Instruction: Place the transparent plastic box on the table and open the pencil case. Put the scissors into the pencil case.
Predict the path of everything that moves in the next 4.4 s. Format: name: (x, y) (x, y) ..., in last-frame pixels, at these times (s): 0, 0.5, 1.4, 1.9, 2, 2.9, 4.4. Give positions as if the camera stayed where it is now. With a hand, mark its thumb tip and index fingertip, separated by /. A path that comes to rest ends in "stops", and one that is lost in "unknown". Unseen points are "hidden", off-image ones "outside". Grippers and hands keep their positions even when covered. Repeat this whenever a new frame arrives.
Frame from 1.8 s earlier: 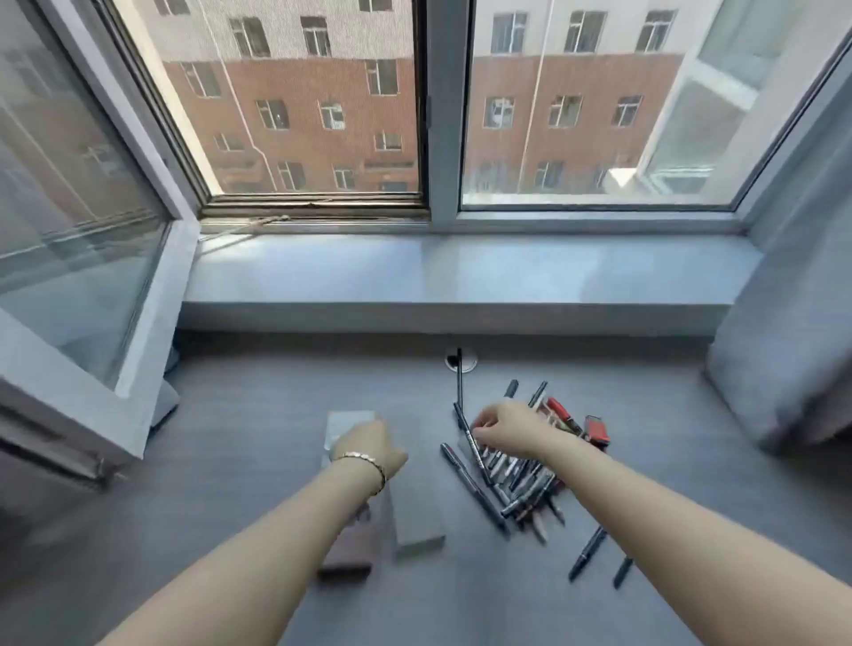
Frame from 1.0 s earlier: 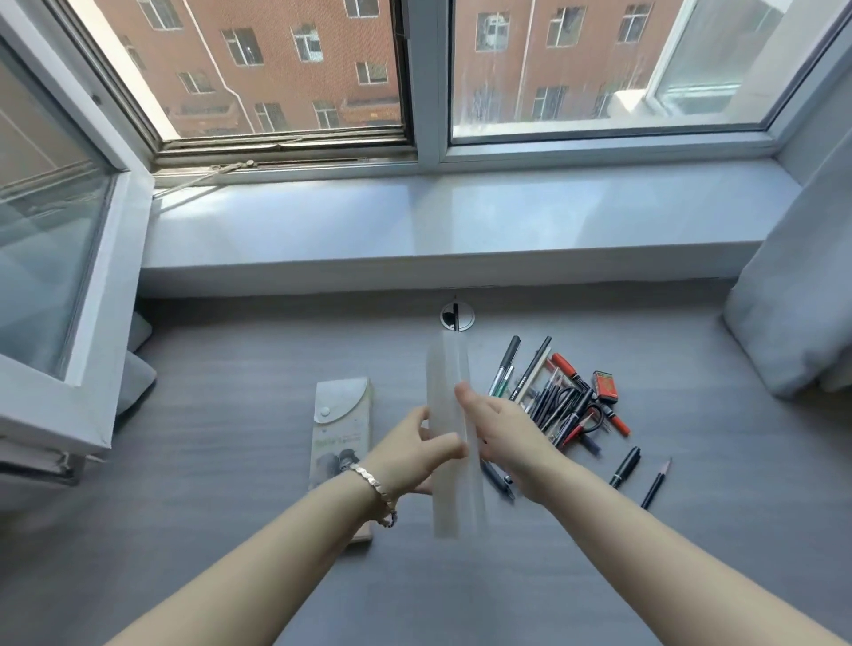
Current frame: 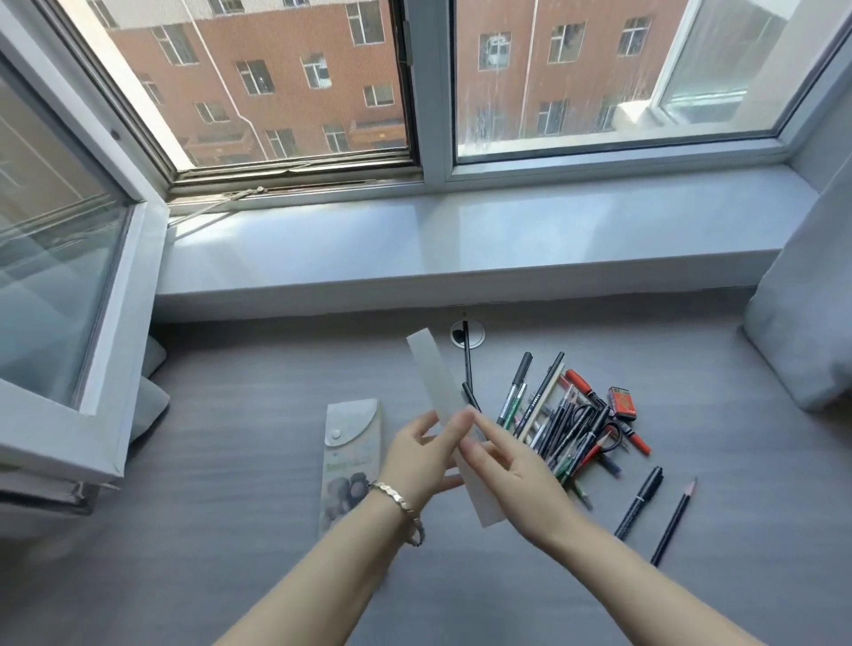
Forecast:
transparent plastic box: (455, 426) (470, 462) (416, 469) (444, 490) stops
printed pencil case with snap flap: (350, 480) (350, 480) (350, 480) (350, 480) (354, 484) (426, 492) (363, 529)
black-handled scissors: (599, 444) (599, 444) (599, 444) (599, 444) (599, 444) hidden (583, 429)
left hand: (476, 414)/(469, 415) (462, 474)/(450, 451) (376, 482)/(374, 436) (381, 430)/(356, 423) (369, 432)/(350, 418) (469, 530)/(453, 415) (398, 526)/(356, 474)
right hand: (456, 442)/(452, 402) (480, 478)/(454, 461) (464, 428)/(443, 424) (491, 433)/(475, 430) (488, 435)/(472, 432) (522, 396)/(521, 431) (584, 421)/(584, 430)

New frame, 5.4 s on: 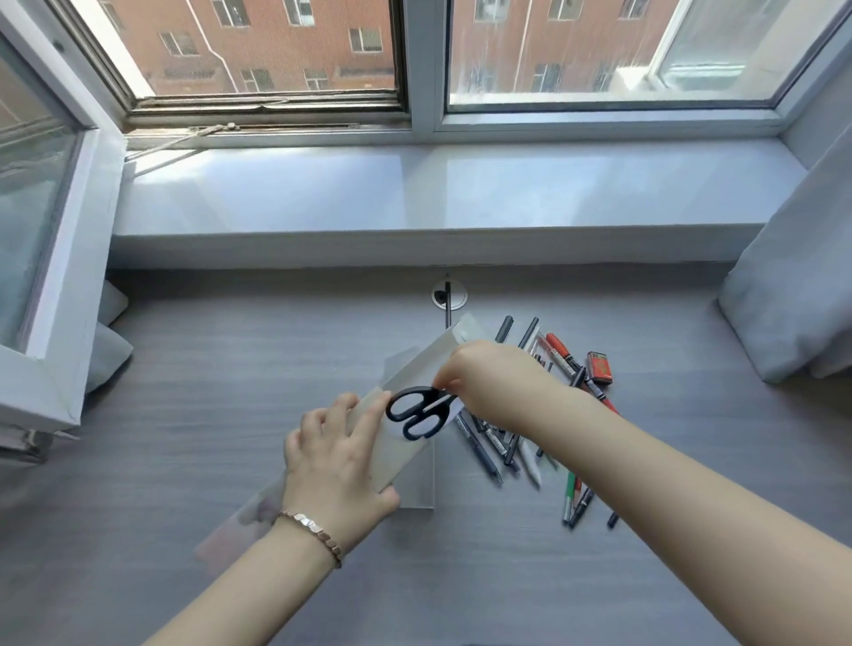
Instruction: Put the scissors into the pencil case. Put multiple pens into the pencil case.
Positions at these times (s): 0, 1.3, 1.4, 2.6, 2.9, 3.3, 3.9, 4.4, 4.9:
printed pencil case with snap flap: (346, 456) (403, 447) (407, 448) (435, 466) (435, 466) (424, 464) (426, 463) (403, 453) (403, 454)
black-handled scissors: (437, 404) (437, 392) (442, 391) (472, 415) (473, 415) (459, 414) hidden hidden hidden
black marker: (588, 490) (588, 490) (605, 482) (477, 375) (477, 377) (464, 378) (461, 369) (426, 354) (427, 356)
dark pencil with sharpened tip: (619, 510) (619, 510) (619, 510) (634, 492) (597, 448) (585, 422) (472, 398) (448, 387) hidden
red and green pencils: (572, 486) (572, 486) (572, 486) (572, 486) (584, 464) (580, 418) (476, 383) (430, 385) (432, 385)
left hand: (390, 506)/(388, 404) (430, 463)/(385, 371) (439, 460)/(393, 371) (466, 483)/(425, 383) (464, 485)/(425, 384) (455, 484)/(417, 385) (452, 492)/(417, 389) (433, 470)/(389, 376) (434, 475)/(390, 378)
right hand: (466, 374)/(442, 382) (602, 429)/(625, 421) (608, 451)/(625, 438) (629, 479)/(655, 456) (588, 441)/(600, 431) (565, 383)/(564, 397) (455, 376)/(454, 365) (525, 368)/(535, 359) (512, 380)/(527, 395)

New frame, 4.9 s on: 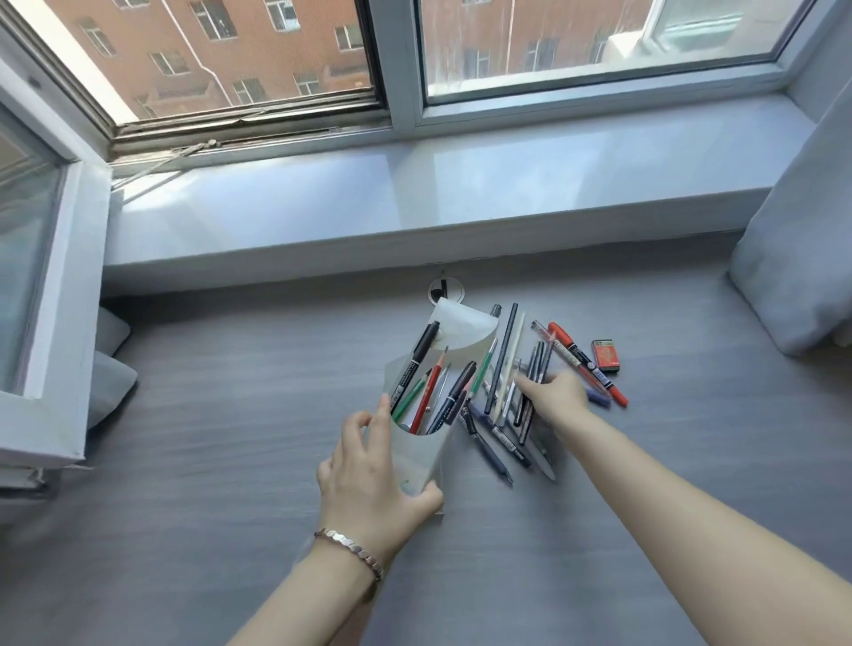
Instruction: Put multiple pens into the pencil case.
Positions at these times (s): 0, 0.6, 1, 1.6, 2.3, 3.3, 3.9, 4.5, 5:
printed pencil case with snap flap: (401, 466) (417, 466) (409, 471) (400, 487) (402, 477) (393, 500) (405, 502) (402, 485) (403, 465)
black marker: (414, 365) hidden hidden hidden (433, 385) (438, 414) (446, 408) (453, 403) (452, 385)
red and green pencils: (422, 394) (443, 414) (458, 428) (453, 427) (437, 419) (447, 447) (448, 433) (449, 419) (449, 401)
bunch of black pencils: (531, 388) (467, 391) (430, 416) (442, 456) (436, 444) (437, 458) (445, 473) (458, 430) (463, 397)
orange eraser: (606, 356) (606, 356) (606, 356) (606, 356) (606, 356) (606, 356) (606, 356) (606, 356) (607, 335)
left hand: (435, 484)/(385, 387) (457, 508)/(428, 399) (453, 517)/(418, 418) (444, 546)/(418, 435) (439, 518)/(407, 423) (434, 549)/(425, 458) (447, 538)/(451, 434) (450, 519)/(440, 432) (447, 503)/(434, 429)
right hand: (515, 375)/(531, 390) (424, 413)/(431, 420) (483, 352)/(499, 325) (450, 335)/(464, 312) (439, 385)/(447, 348) (522, 329)/(522, 330) (458, 427)/(442, 427) (499, 364)/(493, 356) (598, 332)/(610, 327)

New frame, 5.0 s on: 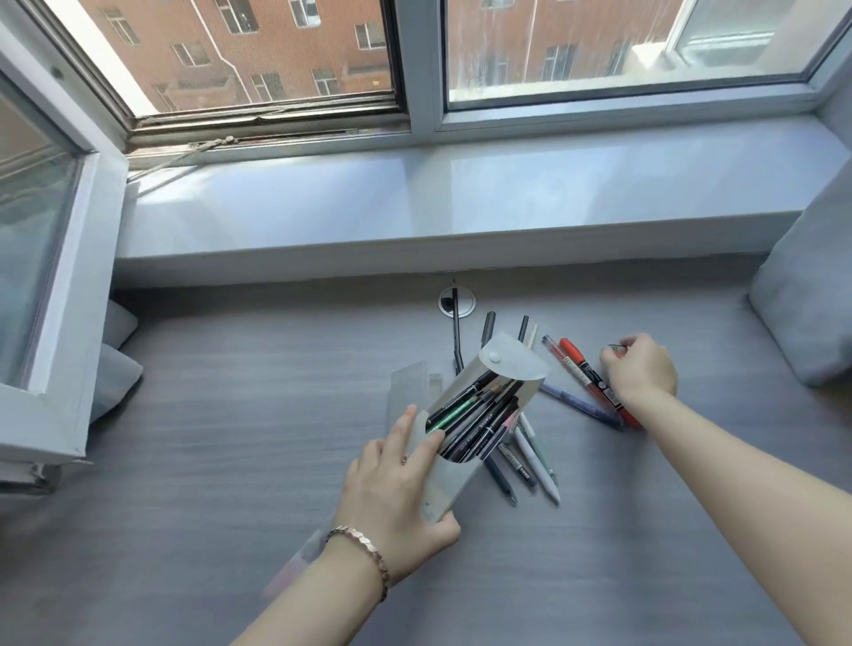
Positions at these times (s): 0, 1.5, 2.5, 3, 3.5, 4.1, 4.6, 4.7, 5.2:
printed pencil case with snap flap: (406, 480) (375, 491) (409, 487) (405, 489) (398, 493) (370, 469) (354, 431) (355, 432) (351, 437)
black marker: (461, 400) (395, 390) hidden hidden hidden (386, 378) (365, 340) stops
red and green pencils: (457, 416) (401, 405) hidden hidden hidden (383, 392) (362, 358) stops
bunch of black pencils: (479, 426) (420, 410) (445, 423) (459, 430) (439, 435) (407, 399) (383, 364) stops
orange eraser: (620, 354) (429, 351) (496, 364) hidden hidden (416, 329) (393, 295) (393, 297) (389, 304)
wooden and black pencil pair: (526, 333) (526, 333) (477, 355) (487, 365) (449, 398) (393, 389) (372, 349) stops
long black pencil: (457, 325) (457, 325) (457, 325) (457, 325) (457, 325) (457, 325) (457, 325) (457, 325) (439, 297)
black pencil with gold lettering: hidden (470, 402) (470, 402) (470, 402) (470, 402) (470, 402) (477, 388) (480, 373) (477, 357)
left hand: (450, 522)/(440, 443) (412, 504)/(389, 422) (447, 527)/(431, 437) (436, 529)/(423, 431) (429, 528)/(411, 440) (403, 479)/(368, 397) (383, 444)/(348, 370) (384, 445)/(350, 371) (383, 446)/(343, 370)
right hand: (612, 350)/(624, 346) (509, 428)/(534, 406) (415, 400)/(432, 399) (492, 320)/(479, 341) (432, 360)/(443, 368) (476, 319)/(465, 313) (467, 356)/(468, 365) (471, 341)/(470, 351) (444, 320)/(451, 327)

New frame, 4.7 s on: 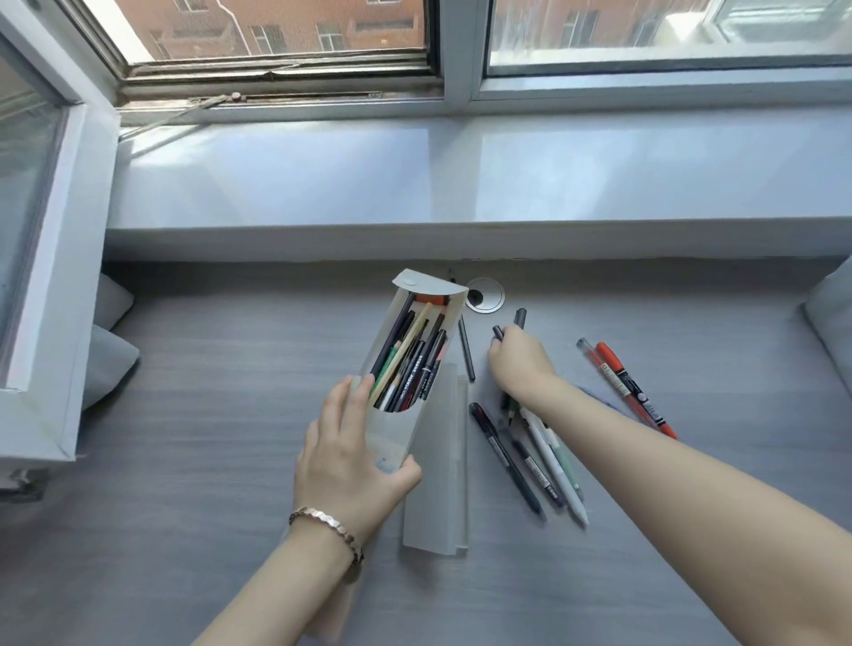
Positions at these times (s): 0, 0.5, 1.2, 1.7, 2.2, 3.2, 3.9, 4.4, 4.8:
printed pencil case with snap flap: (378, 446) (372, 453) (422, 514) (435, 528) (444, 545) (377, 509) (383, 495) (397, 504) (427, 519)
black marker: (393, 344) (388, 348) (442, 391) (470, 397) (442, 391) (387, 380) (394, 377) (415, 377) hidden
red and green pencils: (389, 365) (383, 368) (435, 417) (459, 419) (467, 437) (383, 401) (388, 394) (408, 394) (440, 404)
bunch of black pencils: (413, 372) (408, 377) (462, 427) (483, 434) (490, 458) (411, 412) (417, 410) (437, 410) (463, 432)
orange eraser: (430, 298) (427, 306) (485, 352) hidden hidden hidden hidden hidden hidden
wooden and black pencil pair: (401, 358) (396, 359) (451, 407) (474, 415) (482, 437) (395, 394) (400, 392) (422, 391) (456, 402)
long black pencil: (465, 336) (481, 302) (527, 383) (549, 487) (536, 520) (436, 449) (436, 428) (456, 441) hidden
black pencil with gold lettering: (506, 376) (507, 361) (543, 418) (540, 512) (550, 410) (434, 400) (439, 401) (460, 402) hidden
short green pencil: (519, 389) (519, 389) (519, 389) (519, 389) (519, 389) (519, 389) (520, 377) (568, 368) (515, 383)
left hand: (411, 463)/(373, 375) (409, 464)/(365, 375) (453, 530)/(414, 412) (468, 558)/(435, 427) (477, 576)/(443, 447) (415, 515)/(363, 408) (417, 512)/(372, 405) (436, 506)/(392, 401) (459, 537)/(423, 411)
right hand: (500, 342)/(498, 353) (474, 319)/(482, 328) (507, 371)/(495, 379) (462, 479)/(487, 517) (611, 327)/(588, 377) (527, 395)/(521, 400) (525, 390)/(523, 382) (569, 377)/(542, 353) (493, 370)/(479, 407)

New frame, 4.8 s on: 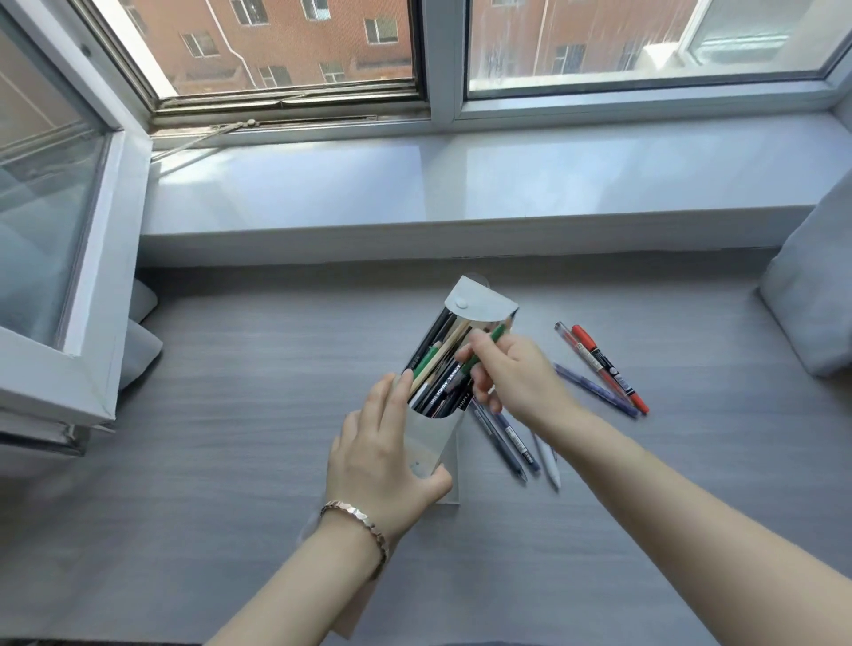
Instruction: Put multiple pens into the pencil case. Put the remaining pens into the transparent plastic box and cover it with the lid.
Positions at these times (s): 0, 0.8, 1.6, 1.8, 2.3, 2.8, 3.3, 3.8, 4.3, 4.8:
printed pencil case with snap flap: (414, 446) (334, 468) stops
bunch of black pencils: (446, 384) (348, 394) stops
wooden and black pencil pair: (439, 357) (339, 387) stops
short green pencil: (489, 341) (356, 403) stops
bunch of dark pens: (506, 437) (506, 437) (493, 425) (449, 434) (435, 431) hidden hidden hidden hidden hidden
pair of white pens: (547, 453) (547, 453) (547, 453) (547, 453) (543, 417) (465, 429) (450, 426) stops
bunch of red and blue pens: (602, 372) (602, 372) (602, 372) (602, 372) (602, 372) (602, 372) (584, 362) (490, 415) (455, 438) (445, 442)
left hand: (443, 470)/(412, 369) (369, 463)/(322, 410) (443, 450)/(403, 415) (443, 449)/(404, 414) (449, 454)/(410, 417) (451, 454)/(411, 417) (452, 455)/(412, 416) (448, 453)/(411, 416) (428, 451)/(400, 418) (432, 451)/(403, 420)
right hand: (470, 332)/(459, 362) (530, 409)/(523, 405) (480, 428)/(488, 422) (436, 435)/(440, 419) (530, 424)/(553, 410) (450, 409)/(453, 412) (587, 381)/(598, 366) (501, 415)/(473, 401) (431, 463)/(456, 451) (430, 423)/(445, 446)

